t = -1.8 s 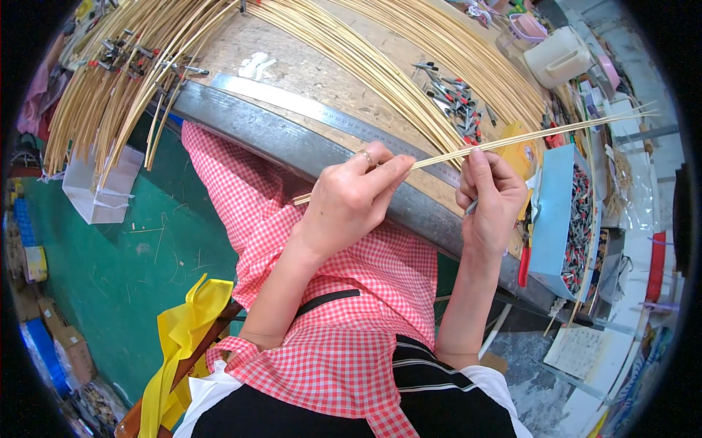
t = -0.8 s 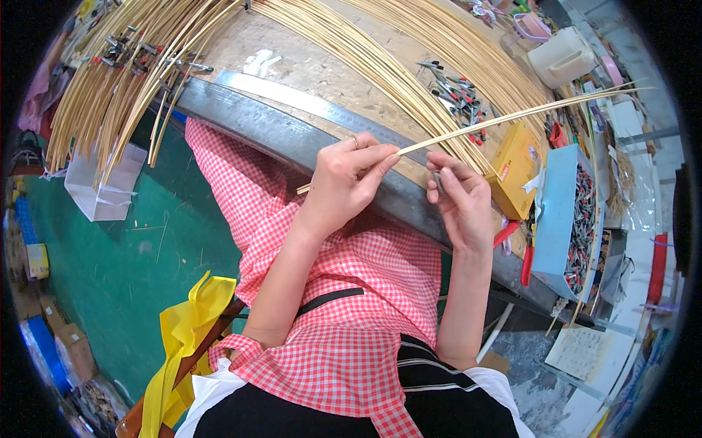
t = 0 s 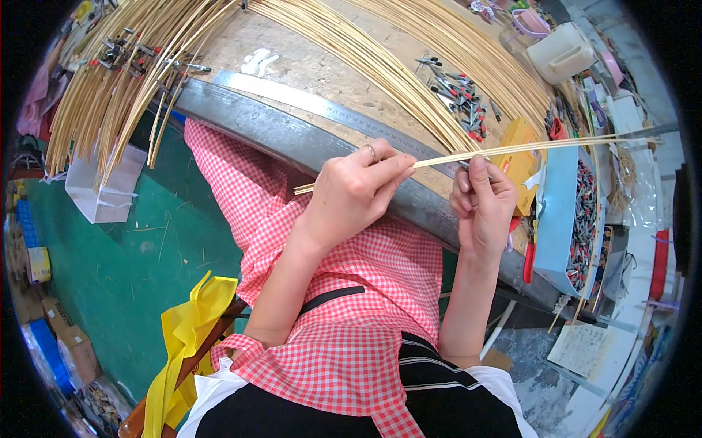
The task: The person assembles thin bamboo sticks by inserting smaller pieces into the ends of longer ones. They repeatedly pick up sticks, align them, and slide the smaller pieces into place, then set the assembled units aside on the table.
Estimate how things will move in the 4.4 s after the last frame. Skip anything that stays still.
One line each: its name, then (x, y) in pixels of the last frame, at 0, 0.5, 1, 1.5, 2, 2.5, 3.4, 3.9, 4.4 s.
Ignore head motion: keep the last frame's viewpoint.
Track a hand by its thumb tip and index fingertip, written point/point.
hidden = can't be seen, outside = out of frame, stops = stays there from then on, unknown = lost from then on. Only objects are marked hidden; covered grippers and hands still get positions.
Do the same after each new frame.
bundle of thin bamboo sticks: (474, 154) (469, 164) (464, 156) (478, 135) (478, 141) (478, 147) (467, 179) (440, 178) (432, 200)
small gray metal spring clip: (465, 166) (481, 183) (455, 174) (442, 168) (430, 170) (431, 172) hidden hidden (258, 217)
left hand: (404, 172)/(410, 160) (418, 180)/(431, 159) (408, 172)/(415, 158) (404, 165)/(409, 154) (408, 171)/(416, 159) (406, 172)/(415, 161) (388, 180)/(401, 147) (372, 183)/(377, 170) (394, 200)/(402, 188)
right hand: (478, 158)/(464, 160) (464, 162)/(455, 168) (467, 167)/(449, 159) (446, 170)/(433, 147) (440, 168)/(419, 152) (443, 171)/(432, 150) (385, 188)/(376, 182) (514, 189)/(508, 173) (439, 200)/(439, 192)

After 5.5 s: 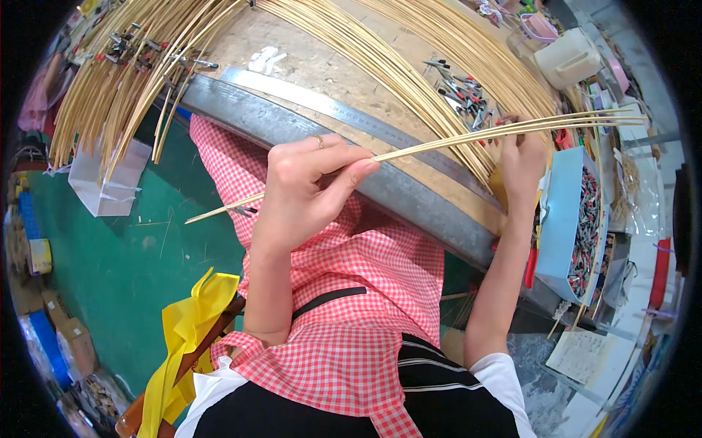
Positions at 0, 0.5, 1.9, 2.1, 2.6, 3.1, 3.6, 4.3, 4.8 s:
bundle of thin bamboo sticks: (417, 149) (412, 162) (414, 189) (409, 192) (424, 196) (424, 199) (418, 212) (386, 160) (399, 165)
small gray metal spring clip: (244, 210) (248, 208) (244, 212) (244, 220) (244, 240) (223, 226) (216, 208) (201, 220) (206, 220)
metal spring clip with red tips: hidden (420, 188) (407, 210) (378, 214) (350, 214) (318, 213) (281, 213) (260, 202) (270, 203)
left hand: (367, 161)/(370, 157) (382, 168)/(383, 162) (354, 155)/(365, 147) (337, 150)/(343, 133) (400, 201)/(404, 190) (401, 207)/(410, 192) (404, 209)/(408, 207) (367, 160)/(371, 158) (385, 169)/(386, 163)
right hand: (505, 124)/(501, 123) (422, 188)/(406, 168) (467, 184)/(455, 176) (432, 186)/(423, 183) (374, 205)/(369, 204) (495, 195)/(482, 184) (430, 220)/(425, 206) (491, 116)/(489, 108) (464, 170)/(455, 155)

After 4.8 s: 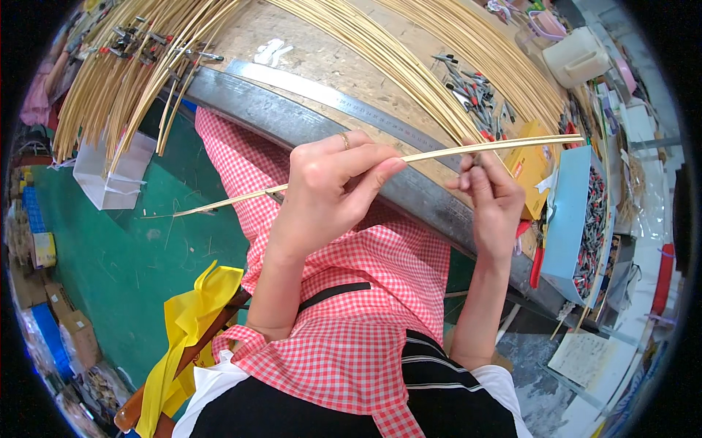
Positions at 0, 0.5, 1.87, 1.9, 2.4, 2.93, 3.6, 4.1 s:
bundle of thin bamboo sticks: (406, 159) (415, 169) (394, 157) (395, 153) (354, 115) (121, 10) hidden hidden
metal spring clip with red tips: (274, 196) (282, 200) (274, 164) (283, 159) (293, 137) hidden hidden hidden
metal spring clip with red tips: (475, 161) (438, 182) (498, 200) (504, 203) (529, 171) hidden hidden hidden
left hand: (391, 162)/(393, 156) (403, 171)/(405, 165) (219, 142)/(210, 116) (213, 139)/(202, 115) (222, 123)/(213, 111) (73, 96)/(74, 80) (118, 111)/(113, 80) (345, 162)/(361, 137)
right hand: (472, 165)/(463, 150) (427, 191)/(420, 174) (600, 222)/(593, 217) (601, 225)/(595, 220) (591, 217)/(586, 202) (575, 195)/(568, 182) (532, 116)/(529, 112) (528, 101)/(527, 101)

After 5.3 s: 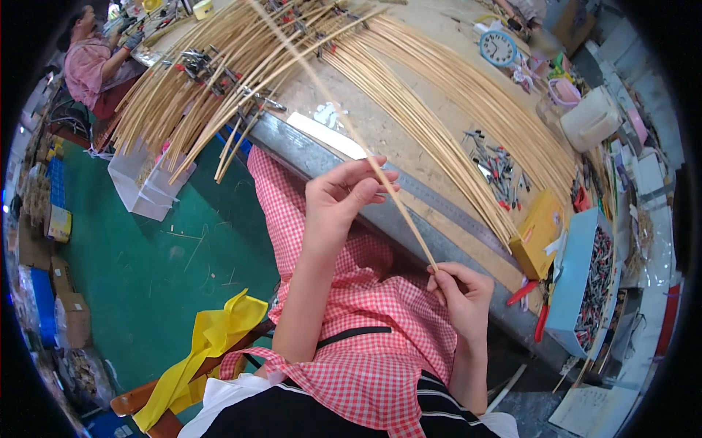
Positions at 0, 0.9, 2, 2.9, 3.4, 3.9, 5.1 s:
bundle of thin bamboo sticks: (356, 137) (370, 174) (368, 181) (364, 177) (362, 175) (356, 169) (512, 232)
left hand: (374, 178)/(379, 162) (383, 184)/(390, 175) (383, 194)/(391, 197) unknown
right hand: (438, 272)/(432, 270) (463, 271)/(464, 263) (499, 208)/(499, 200) (596, 285)/(582, 304) (500, 246)/(497, 266) (456, 264)/(462, 280) (498, 239)/(502, 230)

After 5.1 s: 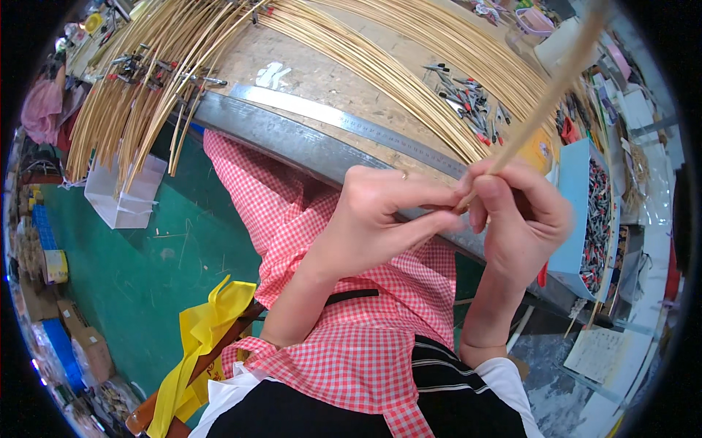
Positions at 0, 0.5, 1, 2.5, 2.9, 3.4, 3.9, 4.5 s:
bundle of thin bamboo sticks: (494, 170) (506, 176) (468, 124) (491, 125) (495, 138) (495, 141) (491, 148) (478, 189)
small gray metal spring clip: hidden hidden hidden (456, 172) (460, 173) (451, 175) (440, 182) (382, 194)
left hand: (445, 222)/(453, 198) (443, 196)/(455, 181) (404, 160)/(410, 147) (416, 177)/(422, 176) (420, 182)/(426, 181) (417, 183)/(424, 181) (411, 188)/(415, 188) (397, 196)/(406, 170)
right hand: (476, 180)/(479, 169) (467, 185)/(473, 176) (450, 139)/(442, 145) (456, 185)/(453, 163) (458, 184)/(454, 165) (451, 185)/(447, 166) (502, 171)/(508, 139) (390, 203)/(384, 197)

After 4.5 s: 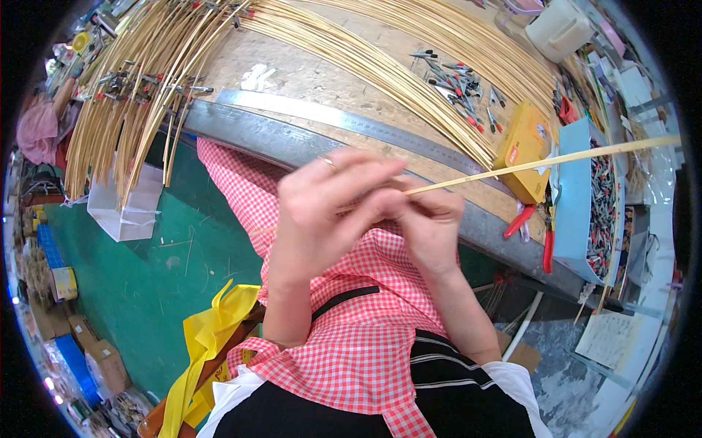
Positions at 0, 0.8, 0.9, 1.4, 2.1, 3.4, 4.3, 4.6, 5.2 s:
bundle of thin bamboo sticks: (472, 177) (442, 184) (443, 184) (434, 189) (410, 148) (428, 166) (425, 169) (438, 181) (416, 191)
small gray metal spring clip: (373, 188) (277, 217) (279, 215) (266, 224) (248, 231) (263, 228) (252, 221) (262, 219) (228, 239)
metal spring clip with red tips: hidden hidden hidden hidden hidden (420, 183) (407, 194) (383, 210) hidden
left hand: (386, 190)/(393, 162) (386, 195)/(389, 184) (385, 193)/(388, 183) (401, 190)/(405, 190) (375, 160)/(378, 158) (395, 174)/(398, 167) (383, 175)/(387, 173) (371, 174)/(380, 162) (396, 202)/(398, 184)
right hand: (382, 197)/(374, 192) (480, 181)/(476, 173) (477, 182)/(474, 173) (451, 182)/(446, 169) (485, 139)/(482, 125) (425, 197)/(418, 177) (447, 178)/(444, 155) (463, 177)/(453, 166) (429, 195)/(423, 183)

